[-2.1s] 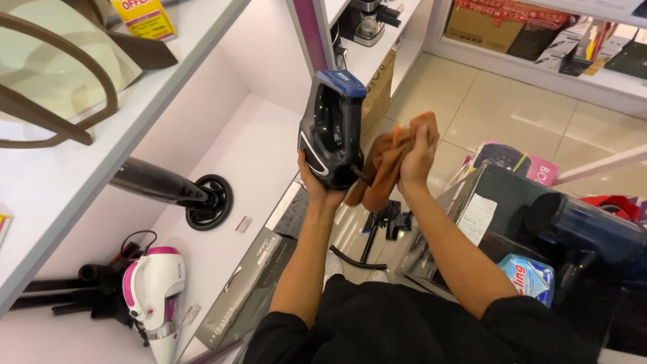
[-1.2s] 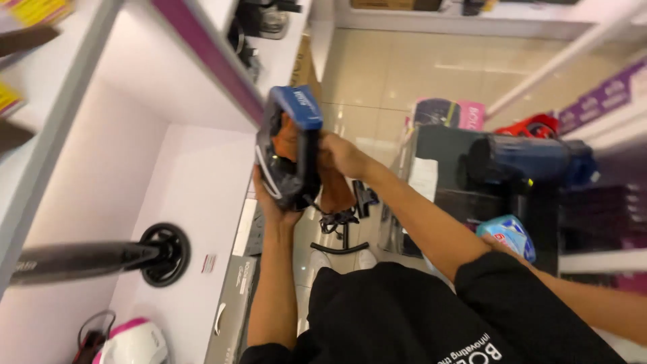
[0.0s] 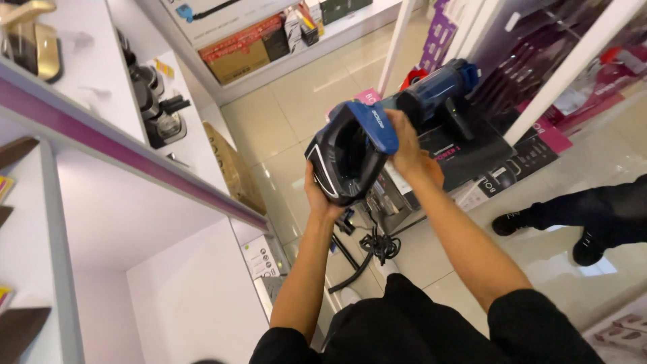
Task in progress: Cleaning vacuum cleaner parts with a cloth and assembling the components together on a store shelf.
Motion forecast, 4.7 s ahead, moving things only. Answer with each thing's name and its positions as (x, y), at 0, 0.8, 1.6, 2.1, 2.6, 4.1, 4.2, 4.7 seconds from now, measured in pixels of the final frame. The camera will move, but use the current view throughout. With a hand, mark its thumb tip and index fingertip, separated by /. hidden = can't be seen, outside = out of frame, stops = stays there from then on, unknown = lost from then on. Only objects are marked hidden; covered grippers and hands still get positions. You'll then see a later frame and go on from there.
blue and black vacuum motor body: (349, 154) (483, 144) (457, 141) (423, 181) (375, 186) (371, 124) (369, 124) (357, 141)
orange cloth: (430, 170) (455, 136) stops
clear dust canister with black nozzle: (435, 93) (435, 93) (435, 93) (434, 94) (420, 76) (405, 128) (405, 127) (406, 122)
round blue canister lid: (465, 76) (465, 76) (465, 76) (468, 75) (462, 50) (408, 85) stops
left hand: (309, 156)/(339, 153) (476, 134)/(452, 117) (406, 142)/(423, 141) (359, 169)/(395, 173) (315, 168)/(349, 180) (385, 97)/(362, 108) (381, 91)/(358, 106) (329, 100)/(341, 125)
right hand: (394, 114)/(386, 112) (494, 123)/(496, 133) (461, 85)/(464, 84) (451, 120)/(463, 106) (427, 110)/(437, 83) (435, 112)/(422, 105) (424, 129)/(415, 109) (402, 144)/(400, 131)

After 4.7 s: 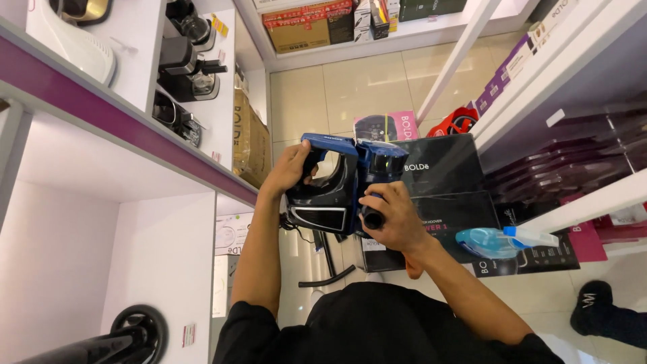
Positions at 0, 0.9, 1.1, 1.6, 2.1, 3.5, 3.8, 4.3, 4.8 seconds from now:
blue and black vacuum motor body: (326, 187) (334, 199) (330, 200) (321, 204) (316, 202) (299, 216) (292, 232) (293, 255) (276, 264)
clear dust canister with black nozzle: (377, 190) (395, 198) (411, 197) (393, 205) (432, 174) (398, 146) (363, 158) (304, 176) (271, 194)
round blue canister lid: (384, 158) (387, 151) (392, 152) (399, 150) (406, 147) (369, 185) (351, 212) (310, 233) (284, 243)
left hand: (309, 138)/(317, 164) (302, 150)/(327, 172) (297, 153)/(322, 173) (273, 160)/(310, 179) (279, 159)/(308, 177) (252, 159)/(292, 183) (263, 169)/(295, 200) (265, 196)/(298, 222) (243, 209)/(279, 233)
right hand: (361, 213)/(359, 201) (409, 183)/(424, 180) (454, 142)/(458, 138) (384, 174)/(393, 136) (387, 213)/(368, 204) (377, 192)/(395, 165) (371, 204)/(351, 201) (341, 233)/(284, 215) (269, 234)/(285, 157)

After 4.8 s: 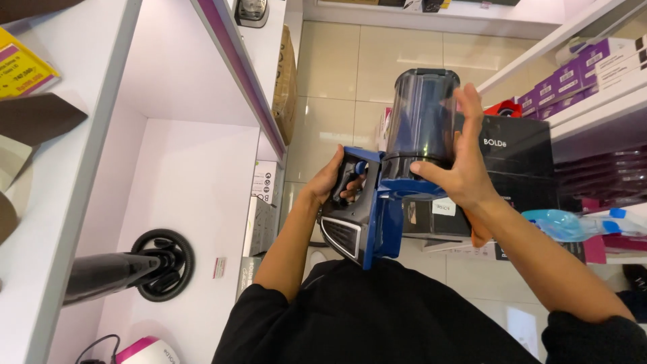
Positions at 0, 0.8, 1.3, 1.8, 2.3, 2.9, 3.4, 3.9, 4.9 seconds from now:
blue and black vacuum motor body: (359, 207) (337, 213) (332, 234) (347, 231) (339, 178) (333, 166) (331, 170) (352, 167) (561, 148)
clear dust canister with black nozzle: (420, 126) (411, 164) (376, 215) (391, 203) (397, 105) (402, 137) (395, 149) (415, 164) (548, 207)
round blue canister lid: (414, 182) (402, 211) (371, 275) (387, 256) (374, 104) (389, 96) (384, 107) (412, 110) (640, 188)
left hand: (336, 144)/(364, 177) (304, 161)/(331, 196) (325, 174)/(347, 205) (345, 171)/(365, 193) (301, 130)/(327, 155) (296, 139)/(316, 161) (308, 139)/(314, 159) (345, 135)/(339, 158) (629, 132)/(565, 125)
right hand: (407, 168)/(457, 88) (435, 197)/(434, 135) (380, 245)/(361, 212) (409, 214)/(363, 221) (393, 135)/(388, 72) (397, 146)/(403, 92) (387, 158)/(394, 102) (415, 148)/(416, 118) (570, 224)/(544, 201)

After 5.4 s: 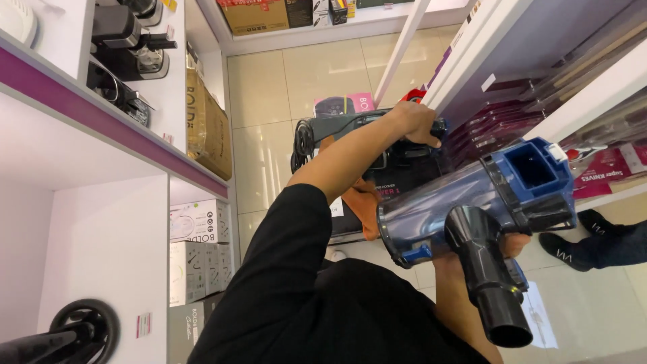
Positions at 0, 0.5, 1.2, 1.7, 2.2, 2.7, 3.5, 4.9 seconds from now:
blue and black vacuum motor body: (409, 144) (377, 152) (391, 152) (391, 152) (391, 152) (391, 152) hidden hidden
clear dust canister with black nozzle: (455, 212) (411, 173) (368, 132) (377, 243) outside outside outside outside
round blue canister lid: (536, 184) (462, 128) (382, 73) (400, 231) outside outside outside outside
left hand: (439, 146)/(424, 128) (414, 137)/(420, 124) (375, 119)/(366, 79) (373, 285)/(372, 198) outside/(484, 334) outside outside outside
right hand: (433, 202)/(413, 186) (431, 177)/(414, 160) (395, 96)/(381, 77) (392, 232)/(415, 200) outside/(506, 343) outside outside outside

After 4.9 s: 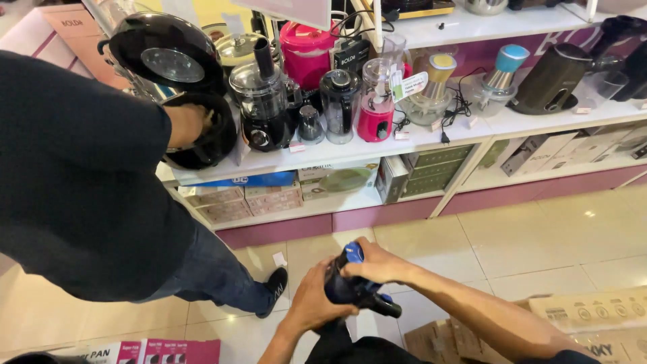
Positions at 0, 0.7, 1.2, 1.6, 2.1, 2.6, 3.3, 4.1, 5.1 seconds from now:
clear dust canister with black nozzle: (349, 283) (318, 190) (305, 184) (304, 178) (303, 166) (308, 168) (295, 162) (284, 172) (280, 188)
round blue canister lid: (354, 259) (313, 176) (300, 172) (295, 163) (307, 138) (314, 147) (276, 136) (253, 149) (312, 155)
round white filter with black frame: hidden hidden hidden hidden (297, 163) (323, 168) (290, 160) (274, 161) (266, 184)
left hand: (356, 312)/(335, 257) (331, 194)/(303, 177) (319, 191)/(290, 177) (322, 181)/(293, 174) (317, 165)/(283, 156) (323, 175)/(294, 163) (301, 154)/(271, 158) (276, 162)/(255, 158) (271, 188)/(260, 190)
right hand: (344, 272)/(352, 247) (298, 185)/(313, 170) (287, 180)/(291, 168) (294, 174)/(282, 157) (311, 123)/(311, 130) (321, 131)/(311, 142) (277, 119)/(286, 130) (243, 138)/(254, 137) (316, 141)/(322, 147)

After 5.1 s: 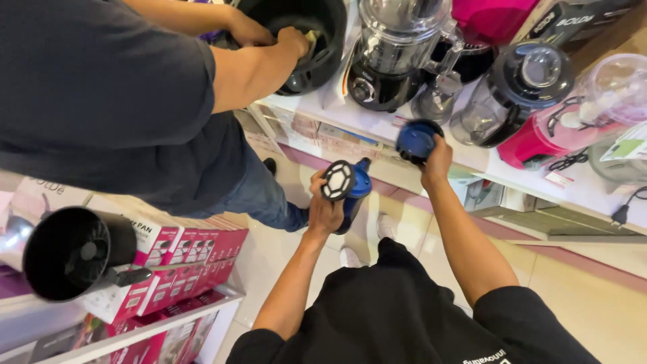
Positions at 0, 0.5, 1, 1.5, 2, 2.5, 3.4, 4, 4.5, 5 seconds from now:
clear dust canister with black nozzle: (352, 194) (355, 190) (354, 191) (340, 165) (326, 150) (341, 151) (359, 151) (358, 143) (363, 142) (358, 143)
round blue canister lid: (418, 142) (443, 139) (446, 134) stops
round white filter with black frame: (337, 180) (337, 179) (340, 176) (347, 119) (360, 143) (371, 162) (355, 101) (352, 122) (355, 135) (354, 138)
left hand: (341, 189)/(326, 183) (343, 189)/(326, 182) (346, 188)/(328, 180) (363, 178)/(304, 145) (350, 161)/(300, 140) (357, 165)/(316, 148) (383, 156)/(335, 149) (383, 148)/(332, 135) stops
right hand: (435, 130)/(437, 137) (461, 136)/(461, 156) (451, 149)/(455, 159) (351, 117)/(352, 104) (348, 121)/(338, 122) (354, 162)/(347, 151) (360, 106)/(356, 113) (354, 105)/(352, 106) (359, 113)/(357, 112) (352, 130)/(341, 119)

